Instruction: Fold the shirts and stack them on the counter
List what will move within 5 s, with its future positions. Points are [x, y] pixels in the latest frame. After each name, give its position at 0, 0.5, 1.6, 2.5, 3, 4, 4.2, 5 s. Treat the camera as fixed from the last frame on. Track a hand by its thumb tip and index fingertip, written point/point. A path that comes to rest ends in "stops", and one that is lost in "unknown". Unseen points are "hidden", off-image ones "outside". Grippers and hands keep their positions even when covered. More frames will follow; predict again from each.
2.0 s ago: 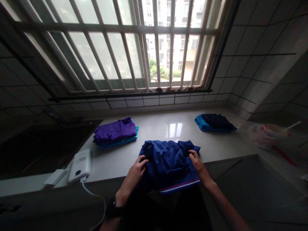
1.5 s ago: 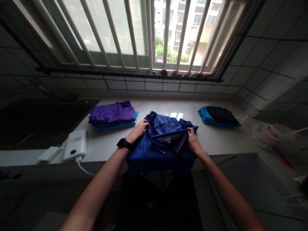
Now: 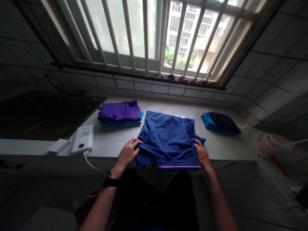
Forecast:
blue polo shirt: [168, 141] [170, 141] [169, 143] [170, 138] [174, 137] [171, 140] [170, 144] [170, 134]
left hand: [139, 146]/[143, 144] [139, 146]/[143, 144] [137, 148]/[140, 147] [153, 162]/[157, 152] [153, 140]/[154, 131] [139, 157]/[153, 153] [130, 161]/[146, 154] [157, 146]/[155, 137]
right hand: [195, 149]/[192, 149] [193, 149]/[191, 149] [198, 154]/[192, 151] [189, 136]/[187, 129] [179, 150]/[179, 143] [186, 164]/[176, 153] [194, 168]/[184, 160] [182, 137]/[176, 132]

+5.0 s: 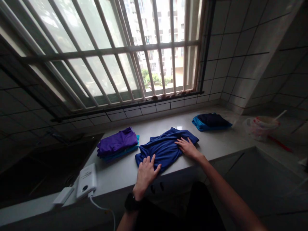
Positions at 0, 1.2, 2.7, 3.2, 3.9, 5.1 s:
blue polo shirt: [166, 148] [165, 143] hidden [119, 140] [115, 141] [115, 141]
navy shirt with patterned shoulders: [214, 120] [214, 120] [214, 120] [214, 120] [214, 120] [174, 130]
left hand: [159, 164]/[155, 155] [156, 136]/[152, 127] unknown
right hand: [179, 147]/[173, 143] [178, 137]/[178, 134] [173, 145]/[172, 143] [173, 145]/[172, 143] [173, 145]/[171, 144] [179, 113]/[183, 112]

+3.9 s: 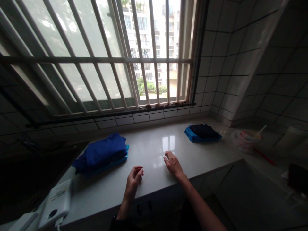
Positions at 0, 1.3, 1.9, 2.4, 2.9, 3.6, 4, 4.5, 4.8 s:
navy shirt with patterned shoulders: [204, 131] [166, 142] [163, 166] [161, 172] [162, 171] [165, 171] [164, 173] [165, 175] [164, 177]
left hand: [143, 169]/[142, 169] [146, 172]/[145, 165] [137, 169]/[145, 172] [134, 169]/[139, 165] [139, 174]/[140, 168] [139, 172]/[141, 168] [137, 174]/[147, 168] [138, 171]/[137, 161] [136, 172]/[140, 161]
right hand: [165, 158]/[164, 156] [171, 125]/[176, 124] [167, 155]/[167, 148] [173, 152]/[172, 150] [167, 166]/[166, 157] [185, 152]/[186, 149] [175, 167]/[176, 162] [174, 164]/[175, 159] [173, 160]/[174, 159]

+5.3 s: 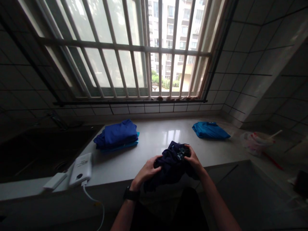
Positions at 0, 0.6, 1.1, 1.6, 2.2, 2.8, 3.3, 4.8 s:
navy shirt with patterned shoulders: [172, 164] [179, 167] [174, 173] [174, 177] [172, 174] [168, 175] [170, 173] [168, 170]
left hand: [162, 168]/[164, 159] [173, 169]/[170, 152] [166, 165]/[160, 165] [162, 179]/[161, 171] [153, 169]/[148, 173] [138, 158]/[144, 153] [145, 157]/[144, 163] [131, 152]/[126, 158]
right hand: [184, 157]/[183, 147] [184, 162]/[180, 156] [181, 154]/[180, 154] [177, 160]/[184, 163] [189, 157]/[185, 155] [192, 160]/[188, 159] [188, 165]/[185, 156] [197, 145]/[195, 146]

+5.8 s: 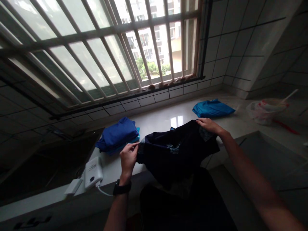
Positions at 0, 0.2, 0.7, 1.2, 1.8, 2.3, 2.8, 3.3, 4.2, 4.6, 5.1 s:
left hand: [140, 144]/[141, 144] [138, 135]/[135, 134] [165, 145]/[164, 137] [165, 145]/[164, 137] [165, 145]/[164, 137] [165, 144]/[162, 136] [164, 142]/[162, 135] [164, 142]/[162, 135] [152, 137]/[153, 138] [166, 150]/[164, 143] [157, 146]/[157, 146]
right hand: [195, 122]/[193, 123] [193, 119]/[191, 114] [182, 140]/[180, 134] [201, 131]/[203, 132] [200, 121]/[199, 118] [178, 137]/[177, 130] [199, 121]/[201, 122] [180, 130]/[176, 128] [176, 140]/[173, 134] [176, 140]/[173, 133] [183, 136]/[181, 133]

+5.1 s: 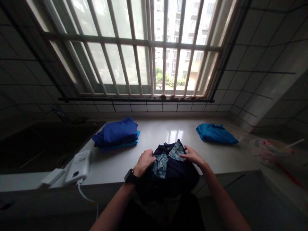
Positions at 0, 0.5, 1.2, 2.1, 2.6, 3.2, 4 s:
navy shirt with patterned shoulders: [168, 169] [164, 150] [165, 161] [164, 152] [166, 156] [166, 152] [161, 161]
left hand: [154, 156]/[154, 156] [153, 116]/[153, 114] [140, 164]/[148, 156] [155, 166]/[155, 157] [141, 179]/[152, 166] [144, 145]/[148, 138] [150, 184]/[157, 167]
right hand: [182, 153]/[181, 149] [182, 122]/[181, 120] [191, 174]/[184, 164] [179, 161]/[174, 157] [173, 186]/[168, 167] [191, 146]/[185, 136] [178, 173]/[166, 161]

